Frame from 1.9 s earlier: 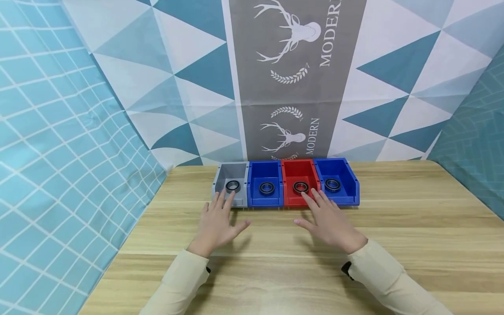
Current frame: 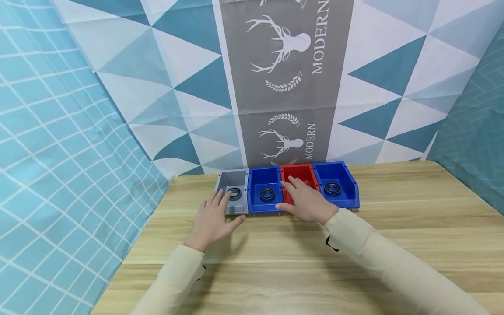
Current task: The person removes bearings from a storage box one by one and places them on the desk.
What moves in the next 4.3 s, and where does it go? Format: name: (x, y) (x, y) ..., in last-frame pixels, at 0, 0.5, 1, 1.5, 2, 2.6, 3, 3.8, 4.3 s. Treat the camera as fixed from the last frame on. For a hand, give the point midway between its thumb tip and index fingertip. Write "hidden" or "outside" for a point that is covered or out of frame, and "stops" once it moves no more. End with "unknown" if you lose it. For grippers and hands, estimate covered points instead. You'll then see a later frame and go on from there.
left hand: (232, 205) (235, 203) (235, 203) (234, 202) (233, 202) (235, 202) (236, 200) (233, 187) (233, 190)
right hand: (276, 196) (263, 194) (251, 193) (242, 189) (243, 195) (241, 188) (239, 193) (243, 189) (244, 187)

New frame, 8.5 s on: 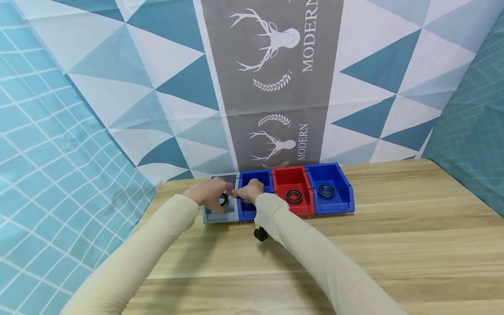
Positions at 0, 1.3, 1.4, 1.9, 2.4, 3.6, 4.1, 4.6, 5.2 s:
black and silver ball bearing: (222, 199) (222, 215) (221, 217) (216, 227) (217, 236) (220, 250) (224, 253) (230, 253) (232, 257)
left hand: (221, 205) (220, 222) (219, 224) (214, 234) (215, 245) (218, 259) (222, 261) (228, 262) (231, 266)

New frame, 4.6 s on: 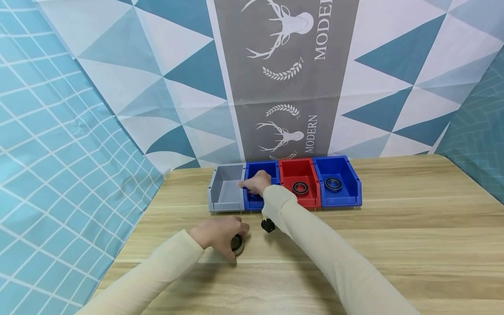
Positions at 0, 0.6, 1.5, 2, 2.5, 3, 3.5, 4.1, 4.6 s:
left hand: (234, 252) (236, 255) (235, 256) (234, 257) (235, 256) (233, 256) (237, 251) (237, 206) (237, 192)

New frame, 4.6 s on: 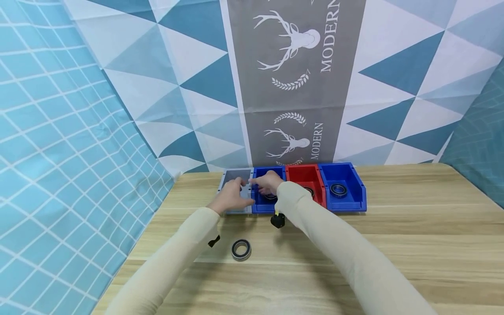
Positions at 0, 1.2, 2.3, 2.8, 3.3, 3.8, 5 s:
right hand: (251, 181) (262, 177) (259, 188) (259, 196) stops

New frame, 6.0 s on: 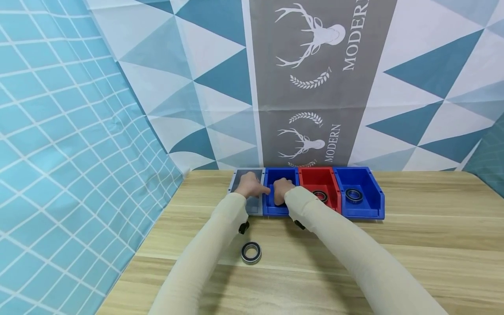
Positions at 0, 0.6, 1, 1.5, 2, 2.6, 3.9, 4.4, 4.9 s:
black and silver ball bearing: hidden hidden (277, 193) (277, 191) (278, 189) (279, 191) (282, 201) (283, 208) (284, 220)
right hand: (273, 195) (272, 199) (269, 198) (266, 189) (268, 188) (268, 191) (270, 203) (271, 210) (272, 224)

